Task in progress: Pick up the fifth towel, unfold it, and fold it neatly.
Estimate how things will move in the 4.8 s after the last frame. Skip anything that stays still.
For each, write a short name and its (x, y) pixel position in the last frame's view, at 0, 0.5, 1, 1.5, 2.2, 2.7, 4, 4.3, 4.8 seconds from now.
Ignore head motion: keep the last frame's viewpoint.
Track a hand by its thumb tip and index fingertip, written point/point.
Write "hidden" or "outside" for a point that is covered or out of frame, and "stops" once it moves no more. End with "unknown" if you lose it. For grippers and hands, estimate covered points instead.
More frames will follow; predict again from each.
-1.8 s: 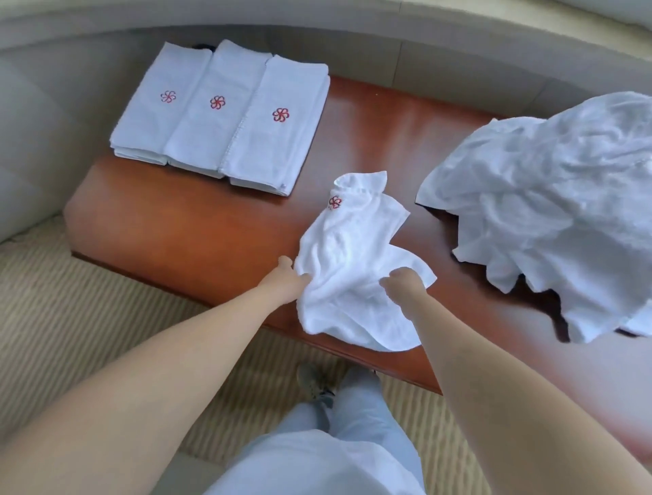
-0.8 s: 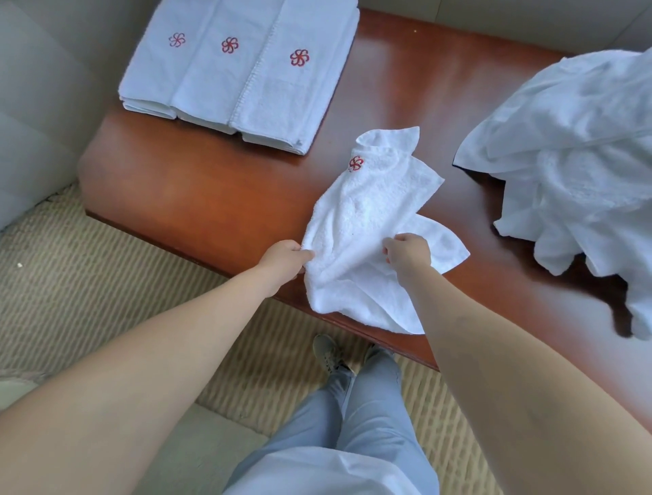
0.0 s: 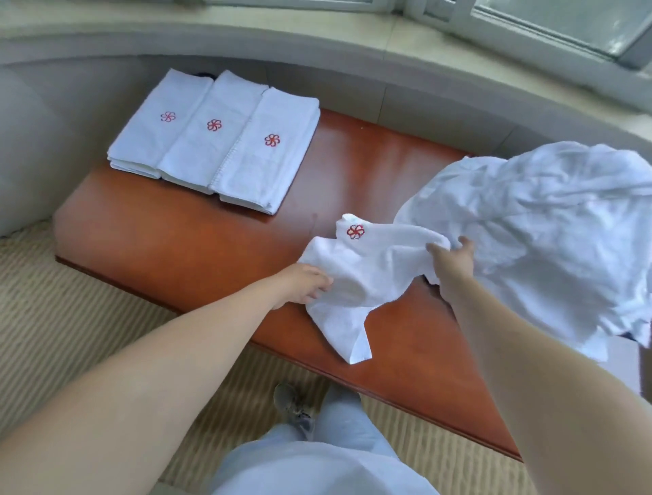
white towel with red flower emblem: (365, 270) (367, 271) (362, 262) (344, 200) (319, 238) (331, 226) (347, 265) (347, 264) (349, 269)
left hand: (332, 280)/(331, 285) (319, 265)/(314, 273) (310, 231)/(302, 236) (224, 131)/(210, 132) (200, 146)/(198, 135) (213, 180)/(212, 180) (265, 298)/(248, 286) (263, 300)/(258, 301) (271, 310)/(263, 309)
right hand: (433, 246)/(456, 238) (418, 289)/(420, 289) (432, 252)/(433, 262) (475, 176)/(482, 172) (446, 192)/(447, 185) (475, 190)/(467, 196) (411, 340)/(421, 332) (406, 338)/(406, 335) (437, 318)/(438, 321)

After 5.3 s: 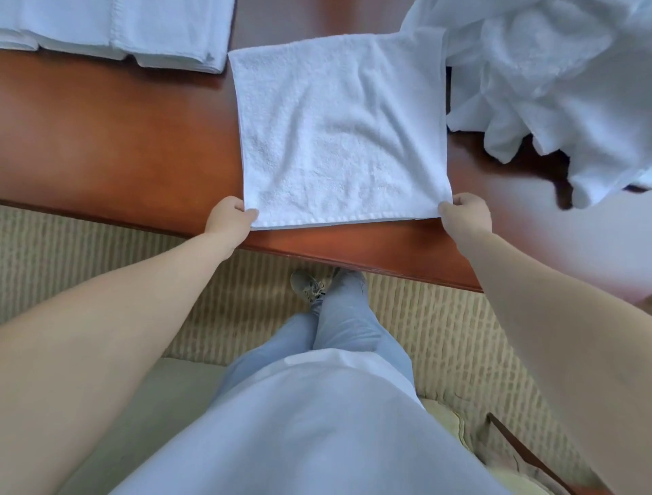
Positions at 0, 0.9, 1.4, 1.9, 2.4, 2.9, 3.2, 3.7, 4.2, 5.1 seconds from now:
white towel with red flower emblem: (343, 133) (340, 128) (329, 168) (307, 53) (331, 168) (328, 164) (327, 138) (327, 128) (328, 134) (334, 129)
left hand: (252, 210)/(245, 215) (242, 201)/(236, 200) (167, 182)/(178, 188) outside (246, 233)/(239, 222) (220, 177)/(218, 182) (215, 108)/(215, 105) (244, 96)/(237, 77) (305, 134)/(302, 103) (344, 129)/(348, 100)
right hand: (448, 211)/(448, 214) (452, 203)/(453, 201) (507, 172)/(500, 179) outside (436, 221)/(437, 220) (449, 168)/(448, 178) (451, 101)/(438, 110) (414, 90)/(418, 65) (364, 132)/(365, 102) (430, 158)/(422, 158)

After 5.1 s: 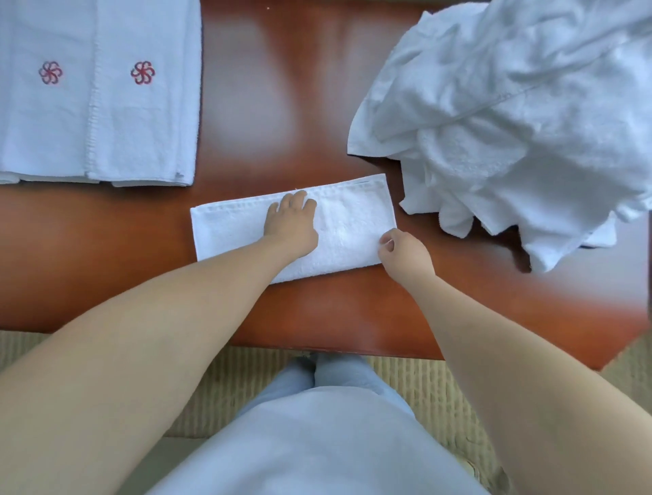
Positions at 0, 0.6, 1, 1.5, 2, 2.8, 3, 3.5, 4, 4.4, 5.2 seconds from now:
white towel with red flower emblem: (297, 229) (301, 244) (281, 229) (200, 217) (19, 196) outside outside (36, 89) (105, 101) (118, 106) (96, 98)
left hand: (307, 229)/(308, 200) (364, 186)/(369, 185) (317, 173)/(335, 167) (42, 202)/(60, 177) outside outside outside outside outside (17, 86)/(2, 51) outside/(5, 134)
right hand: (390, 246)/(384, 244) (391, 249)/(398, 220) (374, 213)/(375, 208) (172, 197)/(149, 189) outside outside outside outside outside (66, 67)/(73, 36) (53, 166)/(58, 135)

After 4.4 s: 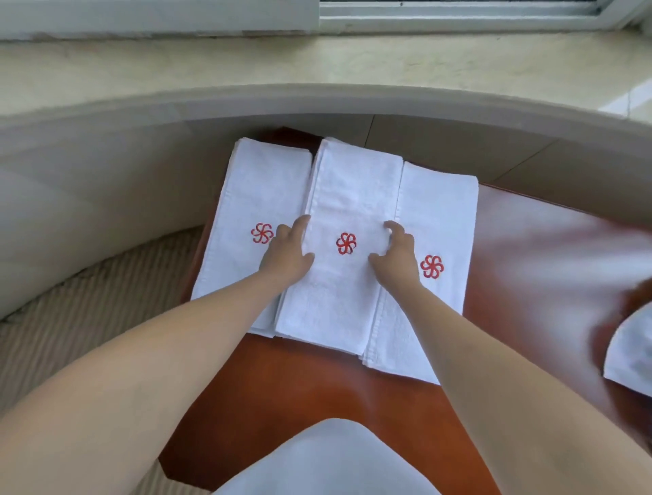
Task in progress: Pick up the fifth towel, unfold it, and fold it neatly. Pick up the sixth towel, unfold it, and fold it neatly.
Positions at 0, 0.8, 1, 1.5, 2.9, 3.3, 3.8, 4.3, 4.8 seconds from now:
left hand: (311, 253)/(305, 216) (288, 327)/(291, 300) (294, 365)/(314, 332) (339, 452)/(358, 410) outside outside outside outside outside
right hand: (378, 257)/(385, 226) (353, 359)/(357, 323) (346, 391)/(346, 353) (392, 480)/(401, 432) outside outside outside outside outside

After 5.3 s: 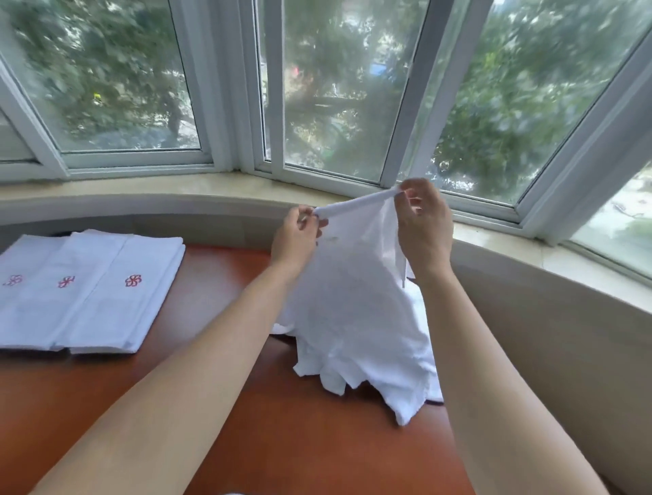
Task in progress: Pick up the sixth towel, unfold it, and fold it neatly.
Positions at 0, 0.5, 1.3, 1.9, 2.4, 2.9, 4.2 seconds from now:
white towel with red flower emblem: (351, 265) (262, 332) (239, 421) (247, 432) (240, 422) (218, 377) (238, 442)
left hand: (313, 216)/(315, 217) (180, 298)/(190, 294) (162, 471)/(146, 474) (154, 466)/(147, 484) (135, 438)/(135, 445) (45, 412)/(43, 439) outside
right hand: (401, 194)/(397, 191) (237, 325)/(230, 321) (252, 432)/(250, 425) (268, 341)/(272, 334) (258, 338)/(257, 340) (277, 301)/(282, 301) (306, 468)/(316, 462)

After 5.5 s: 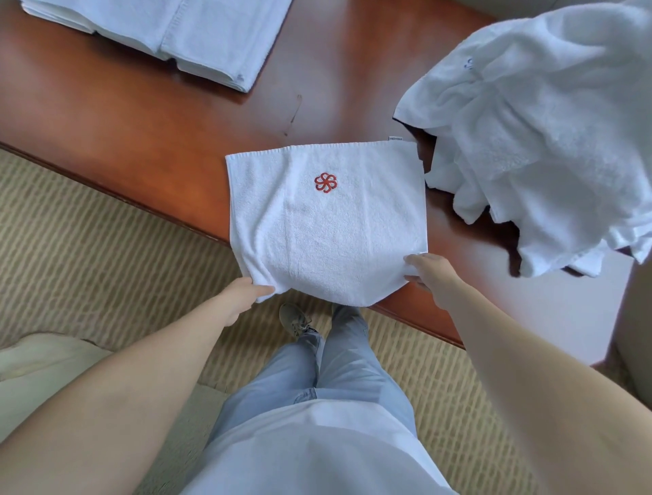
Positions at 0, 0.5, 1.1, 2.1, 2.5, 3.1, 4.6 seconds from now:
white towel with red flower emblem: (328, 219) (329, 225) (333, 256) (349, 142) (350, 138) (350, 138) (344, 157)
left hand: (276, 289)/(266, 282) (258, 301)/(253, 300) (215, 286)/(215, 290) (267, 197)/(250, 190) (261, 206)/(256, 202) (262, 209)/(256, 209) (194, 107)/(192, 93)
right hand: (406, 258)/(407, 260) (422, 274)/(424, 279) (453, 322)/(449, 323) (427, 212)/(433, 208) (429, 212)/(435, 208) (436, 210)/(437, 208) (500, 115)/(496, 115)

